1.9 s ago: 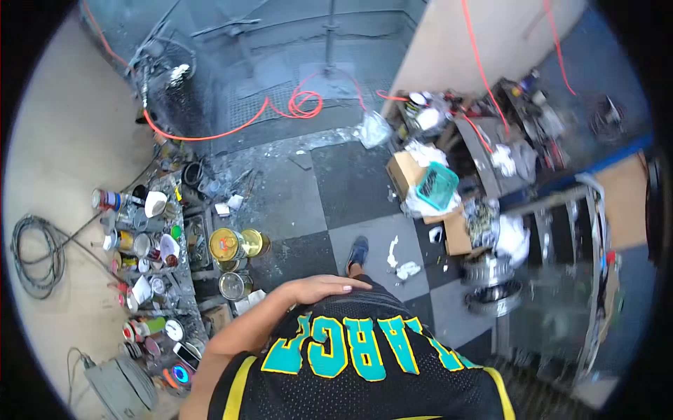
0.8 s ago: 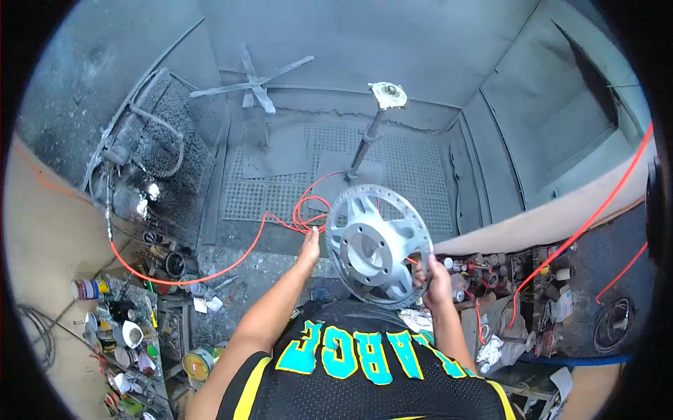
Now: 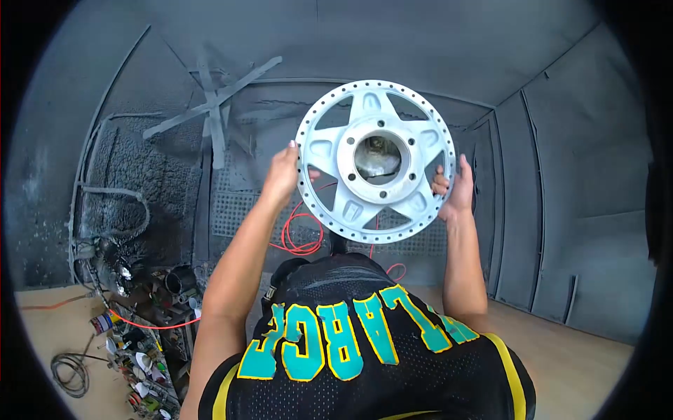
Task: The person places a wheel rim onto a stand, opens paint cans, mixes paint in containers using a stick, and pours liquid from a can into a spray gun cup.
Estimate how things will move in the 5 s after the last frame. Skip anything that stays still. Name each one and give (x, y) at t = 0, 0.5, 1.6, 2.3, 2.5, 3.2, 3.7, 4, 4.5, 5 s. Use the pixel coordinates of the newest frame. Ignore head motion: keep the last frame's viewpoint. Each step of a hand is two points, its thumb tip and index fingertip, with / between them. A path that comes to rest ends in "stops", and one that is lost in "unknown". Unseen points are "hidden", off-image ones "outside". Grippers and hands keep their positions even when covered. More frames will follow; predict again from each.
silver wheel rim: (376, 161) (375, 142) (346, 161) stops
spray gun with metal cup: hidden hidden (93, 263) (116, 253) (144, 262) (168, 282) (172, 336) (179, 357) (169, 375) (170, 384)
left hand: (293, 140)/(312, 154) (300, 125)/(317, 139) (102, 296)/(97, 301) (120, 297)/(117, 297) (156, 313)/(150, 314) (209, 351)/(204, 343) (216, 396)/(219, 395) outside (214, 411)/(215, 411) (172, 412)/(173, 412)
right hand: (464, 156)/(443, 170) (447, 136)/(431, 150) (306, 235)/(312, 237) (250, 267)/(259, 263) (165, 301)/(164, 283) (168, 318)/(160, 308) (182, 364)/(175, 354) (187, 378)/(181, 370) (172, 390)/(169, 380) (174, 397)/(170, 389)

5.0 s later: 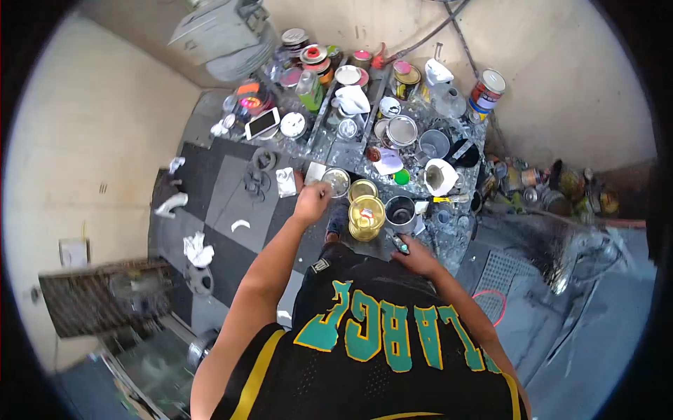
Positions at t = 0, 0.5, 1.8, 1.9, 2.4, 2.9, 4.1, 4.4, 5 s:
spray gun with metal cup: (399, 226) (368, 211) (366, 96) (368, 95) (389, 184) (473, 344) (503, 373) (471, 367) (431, 356)
white paper paint strainer: (352, 100) (355, 94) (286, 162) (289, 157) (344, 98) (354, 101) stops
green and white can with gold top: (366, 214) (366, 214) (366, 214) (366, 214) (366, 214) (366, 214) (366, 214) (368, 212) (373, 228)
left hand: (328, 193)/(328, 192) (339, 99)/(340, 92) (269, 173)/(269, 172) (271, 168)/(271, 166) (325, 105)/(323, 102) (351, 189)/(354, 184) (362, 267)/(359, 259) (371, 234)/(370, 223) (374, 236)/(372, 233)
right hand: (393, 256)/(398, 234) (350, 234)/(366, 219) (368, 125)/(383, 105) (364, 127)/(375, 113) (361, 202)/(370, 194) (455, 327)/(456, 327) (486, 365)/(491, 359) (449, 364)/(451, 361) (411, 361)/(419, 355)

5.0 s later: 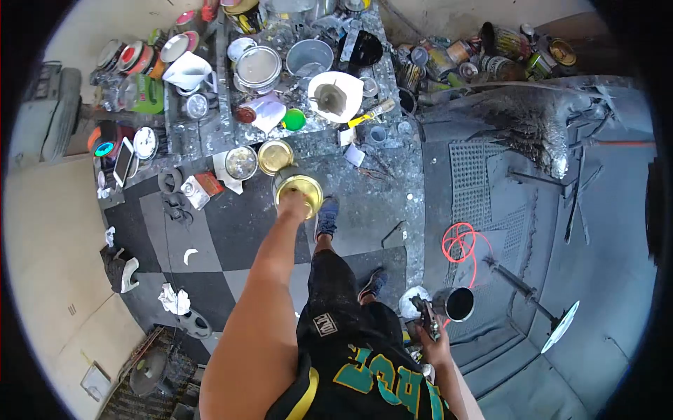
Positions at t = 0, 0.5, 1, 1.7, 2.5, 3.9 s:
spray gun with metal cup: (439, 312) (410, 314) (452, 366) (459, 382) (458, 375) (399, 331)
green and white can with gold top: (298, 193) (414, 265) (534, 343) (559, 376) (551, 365) (289, 188)
left hand: (303, 202)/(300, 199) (408, 301)/(404, 301) (477, 383)/(478, 392) (499, 412)/(501, 417) (490, 401)/(489, 406) (293, 205)/(288, 191)
right hand: (418, 328)/(425, 316) (404, 338)/(408, 315) (435, 386)/(433, 368) (441, 400)/(436, 388) (442, 391)/(438, 381) (381, 348)/(395, 332)

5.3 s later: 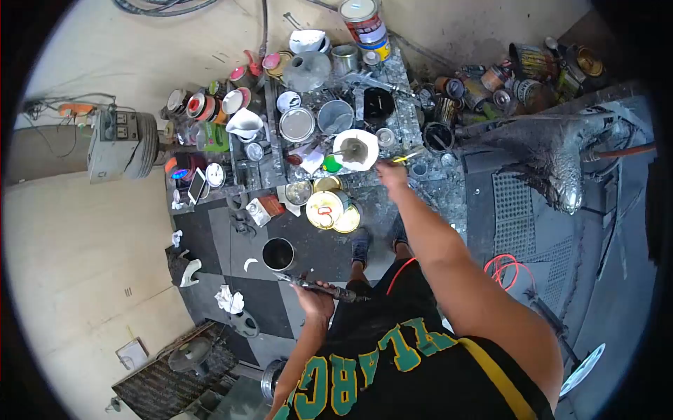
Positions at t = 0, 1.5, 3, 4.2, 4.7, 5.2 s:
spray gun with metal cup: (291, 273) (427, 303) (457, 330) stops
yellow-handled brush: (405, 156) (455, 319) (491, 359) (479, 351) (480, 348) (488, 355)
left hand: (288, 280)/(307, 270) (413, 301)/(417, 310) (443, 330)/(443, 333) (442, 331)/(438, 337) stops
right hand: (374, 162)/(374, 162) (457, 353)/(460, 344) (493, 387)/(493, 379) (478, 380)/(482, 371) (483, 377)/(482, 369) (484, 384)/(483, 376)

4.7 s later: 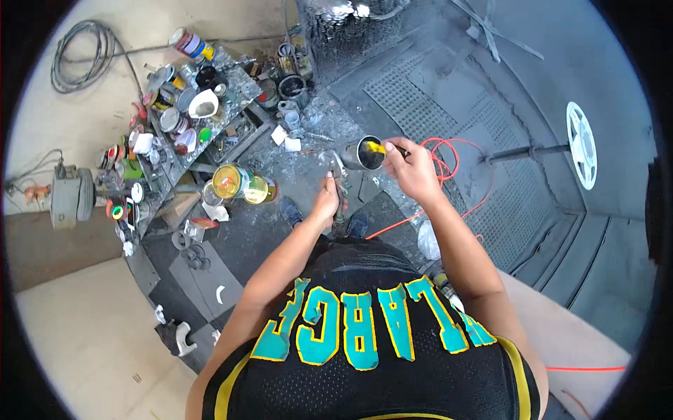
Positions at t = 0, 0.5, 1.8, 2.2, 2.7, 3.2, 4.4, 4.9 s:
spray gun with metal cup: (348, 164) (348, 164) (340, 177) (339, 180) (352, 175) (339, 165) (340, 166) (325, 180)
yellow-handled brush: (379, 148) (392, 144) (358, 169) (360, 161) (374, 165) (368, 148) (389, 145) (354, 162)
left hand: (328, 173)/(341, 187) (328, 172)/(342, 182) (324, 179)/(340, 192) (323, 182)/(340, 196) (332, 179)/(346, 194) (320, 175)/(334, 185) (322, 175)/(336, 183) (312, 184)/(329, 195)
right hand: (388, 147)/(387, 150) (393, 148)/(391, 150) (365, 177)/(364, 170) (368, 165)/(370, 162) (368, 167)/(369, 164) (368, 147)/(368, 151) (387, 141)/(389, 142) (361, 165)/(362, 162)

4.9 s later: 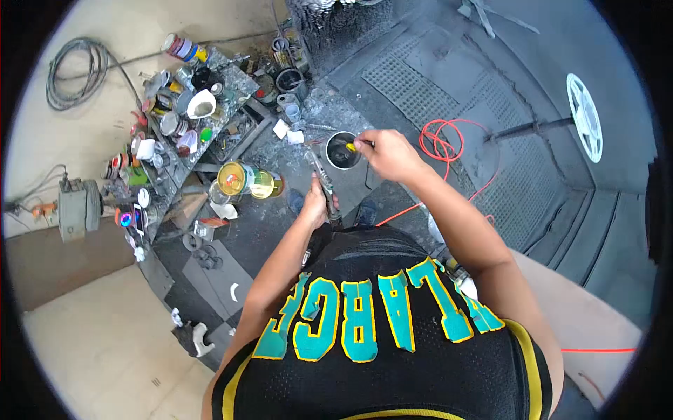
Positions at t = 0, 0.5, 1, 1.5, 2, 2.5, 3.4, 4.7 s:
spray gun with metal cup: (327, 167) (333, 164) (327, 149) (297, 151) (234, 160) (204, 143) (410, 117) (364, 25)
yellow-handled brush: (353, 146) (348, 154) (368, 125) (333, 116) (271, 92) (239, 84) stops
left hand: (313, 172)/(332, 181) (316, 170)/(335, 185) (311, 162)/(328, 172) (286, 169)/(300, 173) (229, 173)/(245, 169) (199, 149)/(212, 140) (264, 238)/(261, 239) (261, 141)/(261, 144)
right hand: (358, 147)/(360, 144) (355, 149)/(356, 147) (371, 118)/(373, 123) (322, 106)/(323, 112) (258, 90)/(260, 89) (219, 118)/(222, 109) (403, 129)/(404, 129) (352, 34)/(357, 27)

